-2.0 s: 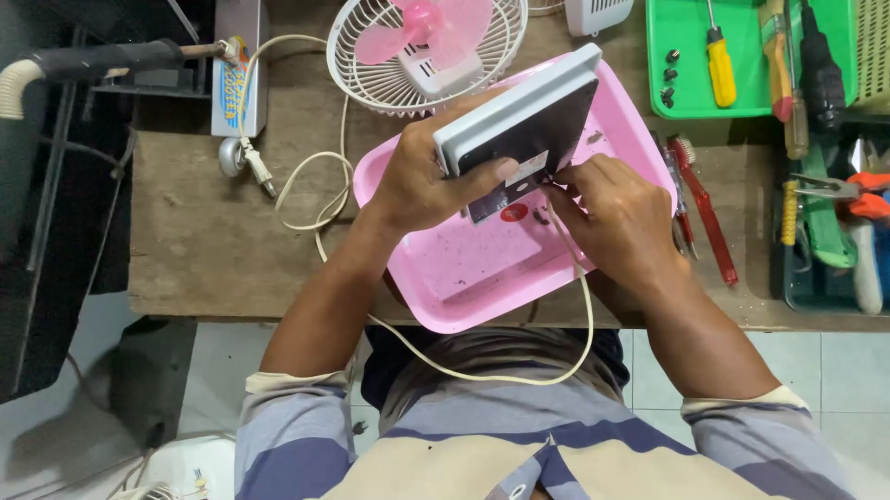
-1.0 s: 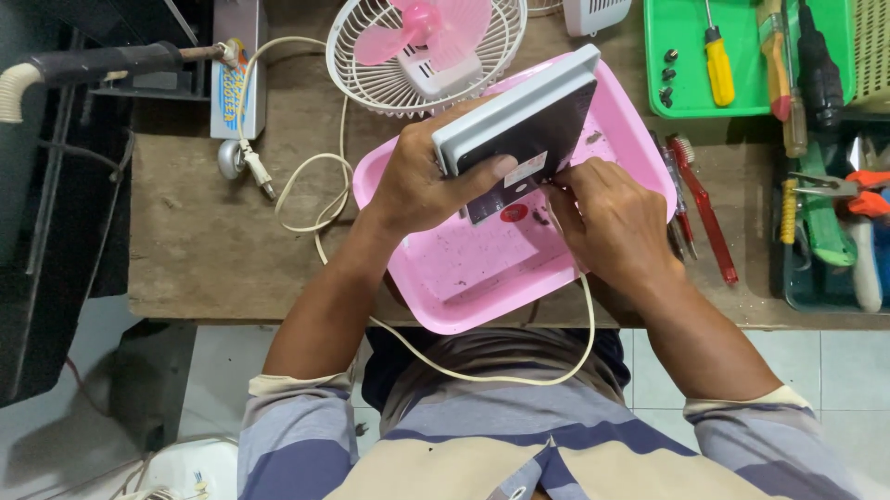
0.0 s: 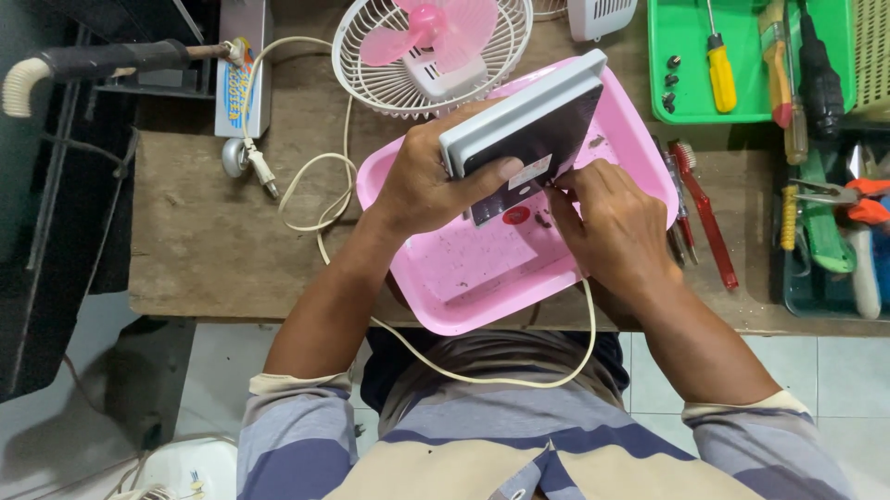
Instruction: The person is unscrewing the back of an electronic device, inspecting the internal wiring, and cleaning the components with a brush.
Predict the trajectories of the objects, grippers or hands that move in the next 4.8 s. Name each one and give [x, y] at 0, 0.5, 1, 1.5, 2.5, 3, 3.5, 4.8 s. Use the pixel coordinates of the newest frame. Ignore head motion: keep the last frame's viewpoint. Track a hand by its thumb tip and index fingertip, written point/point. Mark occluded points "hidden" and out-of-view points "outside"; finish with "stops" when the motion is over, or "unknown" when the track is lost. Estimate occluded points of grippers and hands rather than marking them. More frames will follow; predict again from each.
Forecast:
yellow-handled screwdriver: [719, 64] [719, 64] [719, 64] [722, 49] [648, 231] [607, 245] [602, 243] [589, 243]
left hand: [508, 168]/[516, 115] [506, 191]/[484, 102] [485, 222]/[465, 166] [488, 229]/[470, 187] [509, 206]/[470, 134] [509, 207]/[473, 158] [510, 207]/[472, 160] [509, 206]/[472, 169]
right hand: [551, 190]/[565, 185] [674, 143]/[666, 138] [740, 74]/[753, 67] [713, 78]/[753, 64] [643, 249]/[632, 213] [611, 262]/[597, 222] [607, 260]/[600, 220] [597, 249]/[581, 236]

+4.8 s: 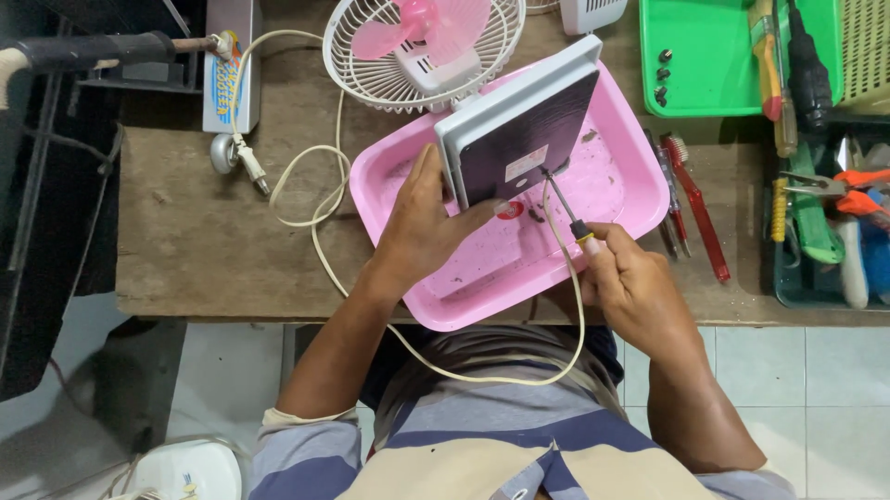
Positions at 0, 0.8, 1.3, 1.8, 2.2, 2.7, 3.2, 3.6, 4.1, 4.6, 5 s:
right hand: [591, 245]/[575, 231] [598, 237]/[577, 228] [586, 249]/[601, 228] [587, 245]/[606, 220] [587, 247]/[606, 229] [583, 250]/[608, 220] [580, 248]/[584, 229] [580, 242]/[596, 222] [598, 234]/[581, 221] [585, 241]/[583, 222] [587, 230]/[585, 211]

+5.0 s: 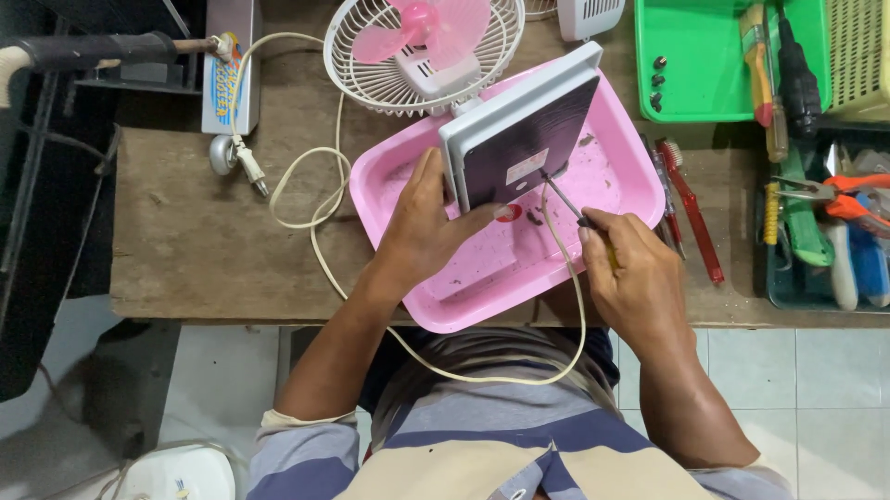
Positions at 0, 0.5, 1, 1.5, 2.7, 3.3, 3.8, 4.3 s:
yellow-handled screwdriver: [588, 229] [594, 234] [592, 233] [718, 153] [703, 66] stops
left hand: [506, 211]/[466, 173] [507, 210]/[467, 170] [506, 209]/[470, 167] [503, 207]/[472, 147] [451, 225]/[433, 191] [467, 234]/[444, 202] [472, 237]/[451, 211] [461, 232]/[449, 215]
right hand: [585, 232]/[583, 214] [572, 236]/[587, 209] [578, 236]/[588, 215] [700, 150]/[710, 129] [685, 129]/[684, 130] [651, 163]/[660, 151] [650, 162]/[652, 144] [657, 161]/[660, 153]

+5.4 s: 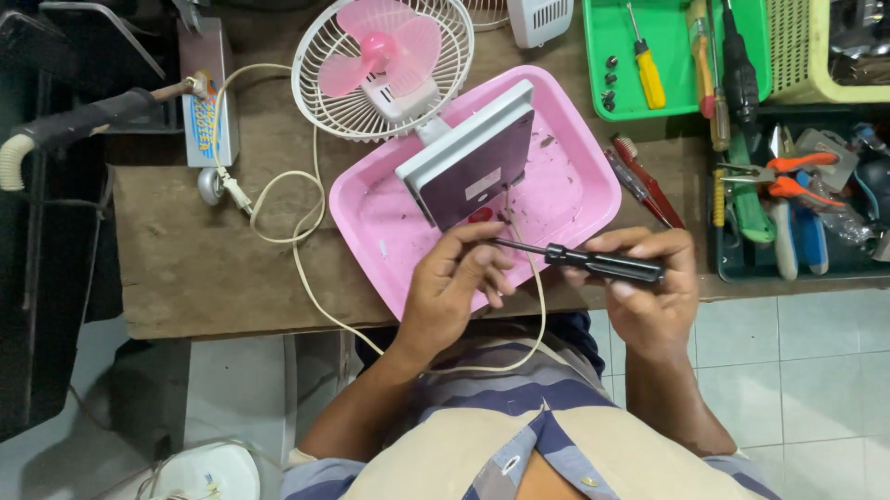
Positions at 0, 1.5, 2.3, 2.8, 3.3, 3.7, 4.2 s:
black-handled screwdriver: [577, 260] [559, 245] stops
left hand: [483, 249]/[501, 225] [469, 220]/[428, 178] [467, 219]/[433, 184] [469, 220]/[436, 186] stops
right hand: [617, 284]/[640, 253] [572, 260]/[558, 240] [580, 254]/[552, 238] [562, 266]/[565, 230] [565, 265]/[565, 230] [567, 254]/[568, 230] [553, 254]/[570, 232]

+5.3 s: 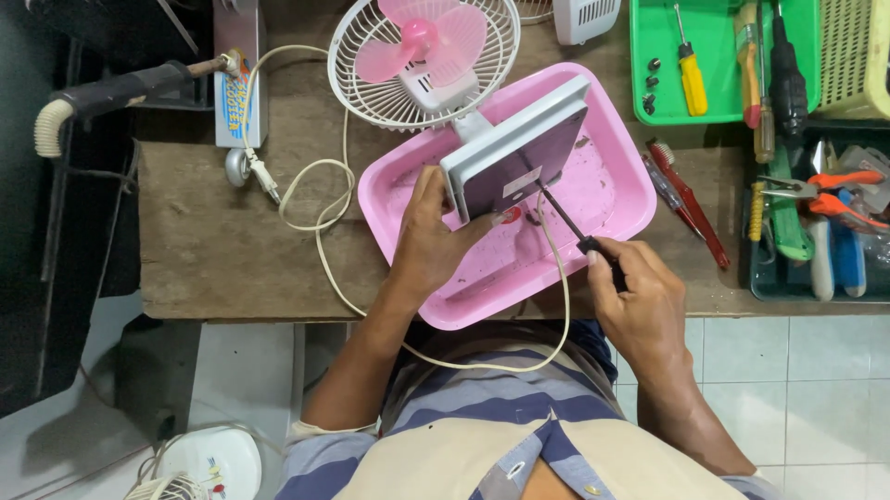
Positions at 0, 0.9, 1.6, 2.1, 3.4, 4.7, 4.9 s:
black-handled screwdriver: [590, 246] [593, 247] [599, 260] [547, 311] [590, 256] stops
left hand: [499, 221]/[465, 190] [498, 218]/[465, 185] [396, 223]/[412, 241] [506, 288]/[527, 285] [510, 218]/[453, 152] [519, 178]/[464, 129] [527, 182]/[458, 111]
right hand: [593, 254]/[592, 239] [592, 256]/[602, 236] [604, 269]/[608, 248] [561, 328]/[541, 300] [595, 274]/[594, 236] stops

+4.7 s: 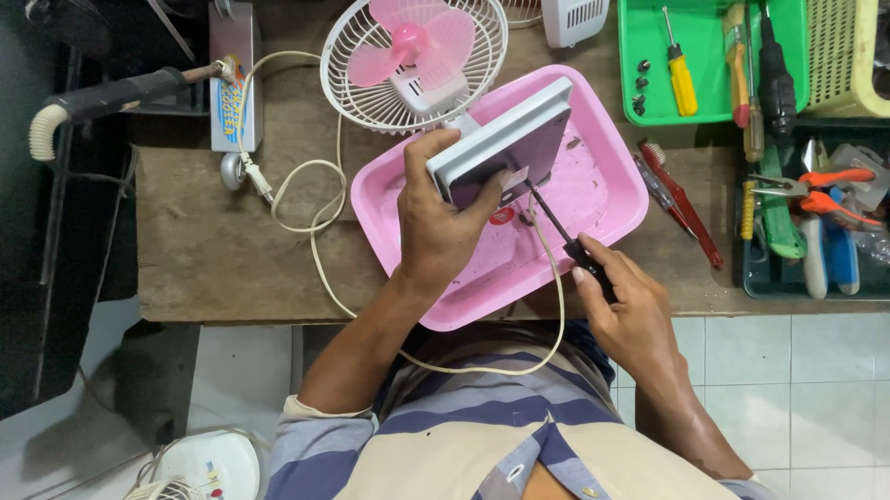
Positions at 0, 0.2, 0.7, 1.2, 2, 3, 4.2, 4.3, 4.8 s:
small white desk fan with pink blades: [499, 144] [499, 144] [427, 91] [427, 92] [425, 89] [498, 148] stops
left hand: [508, 177]/[453, 129] [515, 180]/[446, 110] [577, 145]/[564, 81] [531, 118]/[554, 109] [533, 120]/[547, 105] [494, 219]/[455, 165] [481, 226]/[457, 194] stops
right hand: [580, 271]/[580, 235] [579, 271]/[579, 235] [581, 274]/[583, 237] [581, 273]/[582, 238] [576, 274]/[582, 240] [573, 271]/[588, 251] [569, 269]/[596, 244] [576, 266]/[596, 247] [568, 265]/[589, 242]

